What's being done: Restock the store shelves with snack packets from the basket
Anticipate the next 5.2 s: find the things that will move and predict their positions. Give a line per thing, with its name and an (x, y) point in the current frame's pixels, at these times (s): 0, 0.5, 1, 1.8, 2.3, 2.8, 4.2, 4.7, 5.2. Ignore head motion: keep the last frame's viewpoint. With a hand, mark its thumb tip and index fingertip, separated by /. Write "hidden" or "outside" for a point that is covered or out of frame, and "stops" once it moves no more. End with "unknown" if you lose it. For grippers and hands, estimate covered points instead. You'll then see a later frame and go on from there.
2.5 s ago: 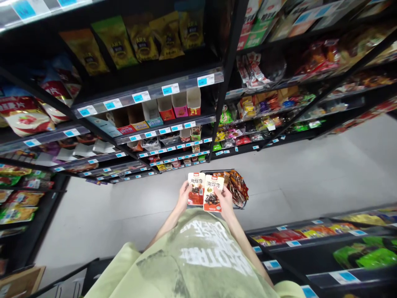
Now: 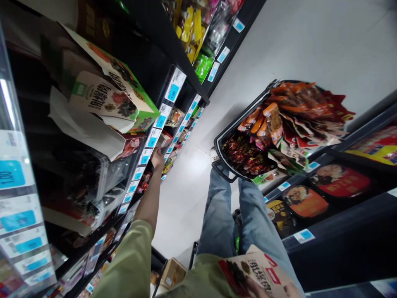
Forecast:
red and white snack packet: hidden (260, 263) (184, 185) (159, 161) (163, 152) (163, 150) hidden hidden hidden
left hand: (159, 151)/(162, 148) (163, 157)/(166, 154) (178, 189)/(173, 174) (155, 164)/(158, 160) (160, 158)/(159, 155) (163, 157)/(161, 154) unknown

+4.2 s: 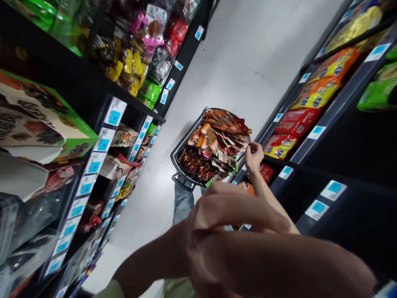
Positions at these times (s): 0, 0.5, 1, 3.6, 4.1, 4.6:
orange snack packet: hidden hidden (205, 137) hidden outside outside
right hand: (249, 146)/(249, 143) (239, 149)/(238, 146) (207, 146)/(214, 132) unknown

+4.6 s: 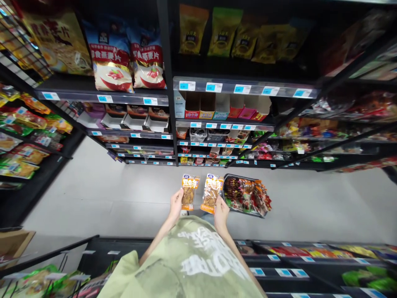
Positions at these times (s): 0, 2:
orange snack packet: (189, 192) (221, 178)
orange snack packet: (212, 194) (229, 184)
left hand: (184, 190)/(188, 192) (230, 181)/(221, 175)
right hand: (219, 197)/(213, 202) (231, 180)/(229, 177)

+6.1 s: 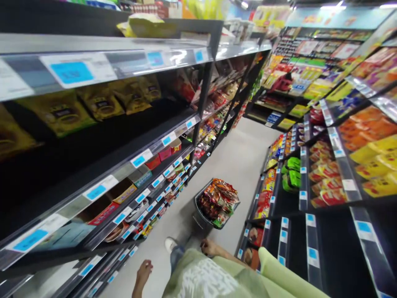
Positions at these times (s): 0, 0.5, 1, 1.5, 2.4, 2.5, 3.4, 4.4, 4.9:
green and white snack packets: hidden hidden hidden hidden (227, 206) (227, 206) (230, 199) (224, 259) (216, 241)
green and white snack packets: hidden hidden hidden hidden hidden hidden hidden (228, 211) (234, 192)
left hand: (155, 262)/(153, 264) (207, 247)/(208, 248) (205, 236)/(208, 237) (218, 231)/(220, 233) (230, 236)/(229, 241) unknown
right hand: (207, 237)/(207, 238) (245, 245)/(246, 243) (250, 233)/(252, 234) (237, 213)/(238, 207) (229, 203)/(227, 201) (228, 202)/(226, 201) (233, 198)/(231, 200) (227, 206)/(226, 205) (236, 189)/(235, 191)

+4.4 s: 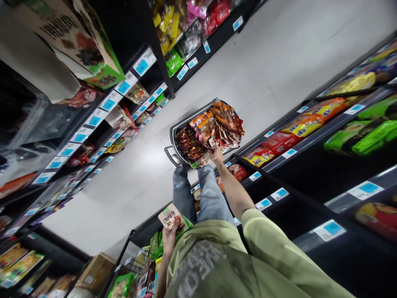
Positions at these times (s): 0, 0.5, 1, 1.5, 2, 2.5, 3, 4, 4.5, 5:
green and white snack packets: (171, 220) (145, 247) outside outside outside outside outside outside outside outside
green and white snack packets: (208, 157) (220, 176) (195, 221) (155, 293) outside outside outside outside outside outside
right hand: (210, 150)/(210, 148) (230, 174)/(224, 172) unknown

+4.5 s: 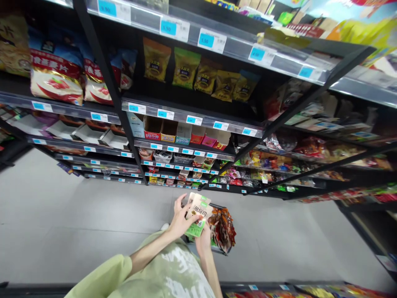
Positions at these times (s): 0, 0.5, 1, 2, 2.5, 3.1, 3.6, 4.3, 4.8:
green and white snack packets: (195, 212) (191, 214) (181, 203) (193, 212) (196, 210) (197, 208) (184, 204) (179, 204) (186, 208)
green and white snack packets: (200, 218) (197, 217) (193, 213) (195, 213) (199, 211) (199, 209) (189, 198) (209, 200) (196, 206)
left hand: (199, 215)/(196, 208) (191, 212)/(193, 203) (182, 199)/(175, 188) (193, 204)/(194, 199) (193, 207)/(190, 192) (193, 226)/(195, 195) (187, 204)/(196, 195) (181, 199)/(189, 191) (189, 204)/(192, 202)
right hand: (199, 218)/(198, 212) (194, 215)/(196, 209) (194, 210)/(197, 207) (203, 207)/(193, 205) (200, 208)/(202, 205) (195, 209)/(194, 203) (195, 206)/(197, 204) (207, 208)/(210, 207) (197, 211)/(197, 204)

